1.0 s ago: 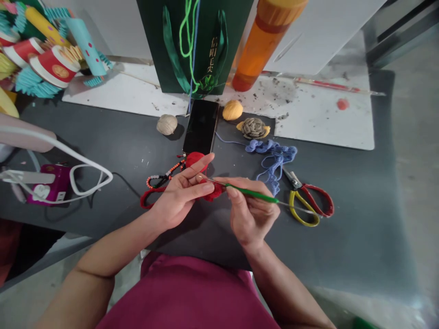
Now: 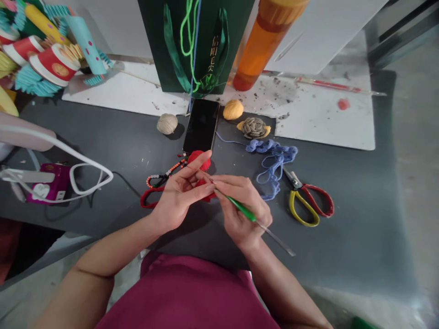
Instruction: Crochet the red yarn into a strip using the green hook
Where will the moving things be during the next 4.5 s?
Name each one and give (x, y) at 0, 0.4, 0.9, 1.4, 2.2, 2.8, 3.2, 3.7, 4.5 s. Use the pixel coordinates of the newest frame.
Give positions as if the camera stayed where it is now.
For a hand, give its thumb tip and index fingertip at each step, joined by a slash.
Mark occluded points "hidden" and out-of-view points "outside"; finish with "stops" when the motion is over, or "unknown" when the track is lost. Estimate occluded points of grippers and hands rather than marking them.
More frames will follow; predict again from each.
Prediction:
green crochet hook: (243, 210) (267, 182) (245, 213) (261, 177) (272, 189) (245, 213) (271, 182) (255, 195) (250, 172)
red crocheted strip: (206, 190) (206, 191) (203, 190) (213, 200) (207, 194) (208, 199) (209, 193) (208, 196) (207, 197)
left hand: (217, 187)/(215, 156) (214, 185)/(217, 161) (218, 191)/(206, 144) (215, 197)/(212, 151) (213, 185)/(214, 158) (218, 187)/(220, 160) (214, 187)/(216, 159) (217, 188)/(216, 159) (220, 196)/(224, 175)
right hand: (217, 190)/(214, 187) (245, 179)/(237, 179) (217, 194)/(217, 189) (246, 182)/(235, 185) (244, 185)/(240, 181) (218, 191)/(215, 188) (249, 180)/(241, 179) (224, 191)/(220, 185) (239, 174)/(228, 178)

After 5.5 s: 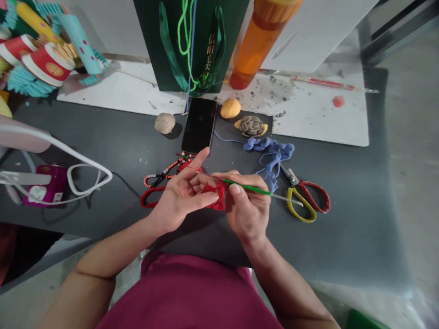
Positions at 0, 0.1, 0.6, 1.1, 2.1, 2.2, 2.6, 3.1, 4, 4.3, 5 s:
green crochet hook: (250, 188) (248, 178) (275, 182) (268, 196) (248, 192) (248, 191) (248, 205) (271, 192) (260, 179) (253, 204) (260, 182)
red crocheted strip: (215, 196) (215, 197) (212, 197) (210, 198) (211, 201) (211, 200) (207, 193) (207, 193) (214, 196) stops
left hand: (221, 196)/(212, 148) (220, 194)/(215, 151) (219, 196)/(215, 154) (215, 189)/(214, 156) (216, 190)/(214, 151) (216, 190)/(213, 150) (209, 180)/(203, 146) (209, 181)/(204, 143) (217, 193)/(184, 140) (217, 193)/(175, 140) (215, 190)/(183, 142)
right hand: (228, 185)/(225, 183) (234, 180)/(226, 179) (252, 185)/(242, 182) (236, 192)/(236, 183) (221, 189)/(223, 185) (222, 188)/(223, 184) (220, 192)/(217, 183) (251, 190)/(244, 183) (247, 179)/(235, 177) (224, 191)/(223, 185) (237, 182)/(230, 179)

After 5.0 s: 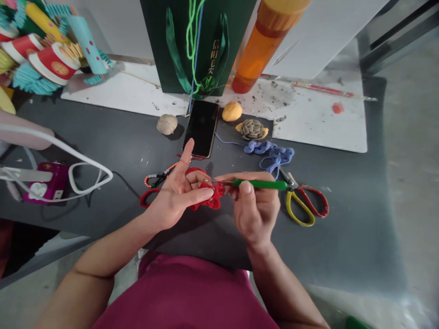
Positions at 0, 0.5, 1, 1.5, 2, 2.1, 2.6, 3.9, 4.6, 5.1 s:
green crochet hook: (261, 185) (254, 186) (274, 195) (257, 210) (257, 182) (258, 187) (259, 192) (248, 197) (255, 175) (250, 176)
red crocheted strip: (212, 196) (214, 198) (209, 198) (209, 201) (214, 202) (211, 200) (209, 201) (208, 203) (203, 207) (214, 197)
left hand: (216, 192)/(185, 143) (217, 193)/(190, 145) (214, 189)/(202, 145) (214, 189)/(206, 150) (217, 195)/(211, 147) (217, 194)/(209, 145) (216, 190)/(215, 154) (216, 192)/(212, 155) (215, 199)/(223, 173) (215, 194)/(214, 152)
right hand: (238, 184)/(231, 181) (238, 185)/(235, 182) (249, 194)/(242, 189) (227, 201)/(231, 192) (242, 182)/(234, 182) (237, 186)/(231, 183) (235, 189)/(231, 185) (221, 194)/(219, 187) (244, 177)/(234, 180) (243, 176)/(235, 179)

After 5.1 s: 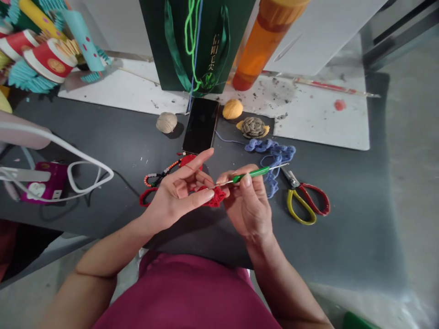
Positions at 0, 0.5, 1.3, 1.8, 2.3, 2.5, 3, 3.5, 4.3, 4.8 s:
green crochet hook: (252, 175) (275, 210) (270, 208) (256, 191) (257, 191) (268, 183) (230, 154) (188, 123) (163, 116) (202, 136)
red crocheted strip: (215, 196) (207, 195) (206, 201) (214, 200) (208, 201) (205, 203) (200, 186) (181, 170) (173, 171) (194, 174)
left hand: (216, 193)/(215, 150) (213, 187)/(208, 147) (215, 189)/(209, 146) (218, 194)/(217, 155) (216, 191)/(216, 153) (214, 193)/(218, 157) (203, 170)/(202, 130) (162, 142)/(166, 109) (143, 150)/(129, 119) unknown
right hand: (245, 175)/(236, 178) (244, 204)/(234, 201) (240, 204)/(245, 195) (234, 189)/(228, 186) (232, 187)/(228, 183) (248, 181)/(241, 181) (215, 153)/(209, 154) (172, 140)/(186, 146) (176, 161)/(182, 157) (222, 155)/(206, 167)

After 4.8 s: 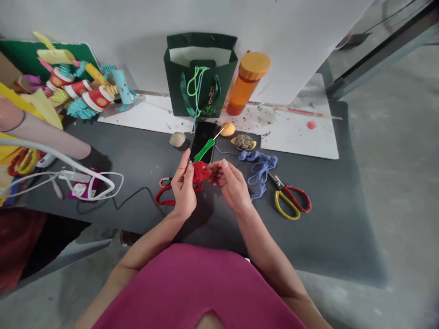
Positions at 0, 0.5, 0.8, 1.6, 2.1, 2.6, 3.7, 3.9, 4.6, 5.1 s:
green crochet hook: (206, 148) (227, 159) (227, 160) (230, 166) (223, 169) (223, 168) (234, 167) (235, 168) (235, 171) (234, 180)
red crocheted strip: (200, 174) (222, 181) (227, 184) (222, 187) (219, 193) (221, 190) (212, 190) (212, 190) (211, 187) (212, 194)
right hand: (219, 160)/(209, 170) (220, 167)/(219, 173) (222, 165)/(221, 174) (220, 170)/(226, 179) (217, 175)/(226, 182) (216, 175)/(224, 181) (224, 169)/(228, 174) (224, 170)/(229, 174) (222, 170)/(229, 179) (219, 179)/(222, 181)

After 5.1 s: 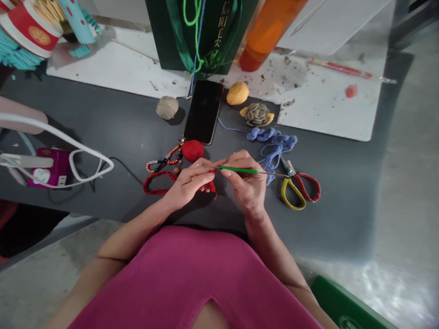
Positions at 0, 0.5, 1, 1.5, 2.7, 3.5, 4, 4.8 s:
green crochet hook: (240, 170) (267, 159) (262, 144) (239, 145) stops
red crocheted strip: (209, 186) (216, 207) (205, 188) (214, 170) (203, 188) (216, 187) (214, 185) (214, 182)
left hand: (217, 175)/(213, 191) (224, 202)/(237, 210) (212, 182)/(225, 172) (215, 171)/(224, 161) (185, 199)/(194, 183) (203, 205)/(216, 191) (205, 205)/(216, 189) (209, 209)/(213, 189)
right hand: (220, 169)/(224, 170) (249, 152)/(254, 161) (251, 150)/(247, 145) (207, 178)/(209, 175) (217, 189)/(216, 182) (225, 198)/(216, 190) (219, 200)/(210, 185) (217, 203)/(212, 188)

